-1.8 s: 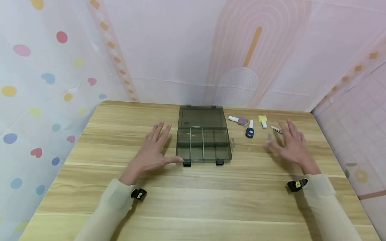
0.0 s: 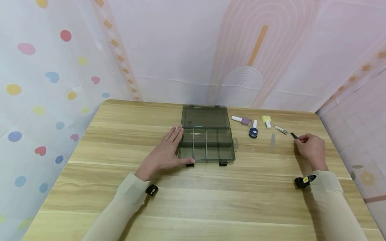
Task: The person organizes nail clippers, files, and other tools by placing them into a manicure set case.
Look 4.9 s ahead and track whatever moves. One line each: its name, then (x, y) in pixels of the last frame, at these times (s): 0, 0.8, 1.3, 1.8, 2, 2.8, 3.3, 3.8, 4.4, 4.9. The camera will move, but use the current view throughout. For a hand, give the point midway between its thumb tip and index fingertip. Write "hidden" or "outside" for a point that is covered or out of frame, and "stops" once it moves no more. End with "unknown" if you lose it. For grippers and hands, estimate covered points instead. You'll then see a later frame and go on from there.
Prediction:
black nail clipper: (295, 137) (289, 133) (279, 132) (268, 130) (263, 130) (239, 130) (223, 128) (210, 129) (198, 140) (198, 140)
right hand: (286, 140) (282, 136) (272, 135) (260, 133) (256, 133) (234, 133) (218, 132) (205, 132) (199, 133) (202, 130)

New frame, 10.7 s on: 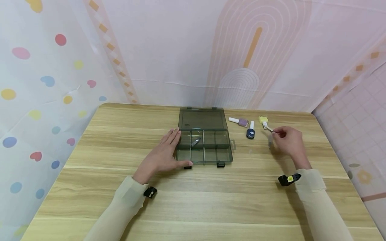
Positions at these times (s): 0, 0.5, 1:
silver nail clipper: (270, 129) (259, 129) (247, 127)
right hand: (264, 132) (253, 132) (242, 130)

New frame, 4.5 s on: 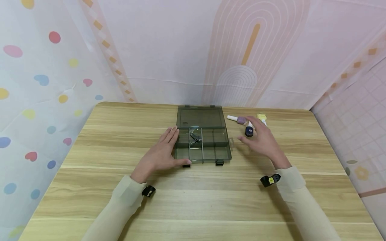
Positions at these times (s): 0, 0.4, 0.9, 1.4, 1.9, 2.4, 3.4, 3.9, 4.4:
translucent nail file: hidden hidden (269, 139) (269, 140) (268, 140) (268, 141) (257, 139) (248, 137) (234, 138)
right hand: (232, 127) (245, 129) (254, 135) (257, 141) (257, 140) (257, 140) (246, 138) (236, 138) (222, 139)

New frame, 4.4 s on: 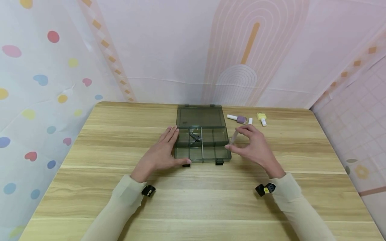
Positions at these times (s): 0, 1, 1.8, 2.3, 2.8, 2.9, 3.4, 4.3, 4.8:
translucent nail file: (233, 137) (220, 146) (214, 154) stops
right hand: (222, 139) (209, 143) (220, 137) (233, 130) (238, 128) stops

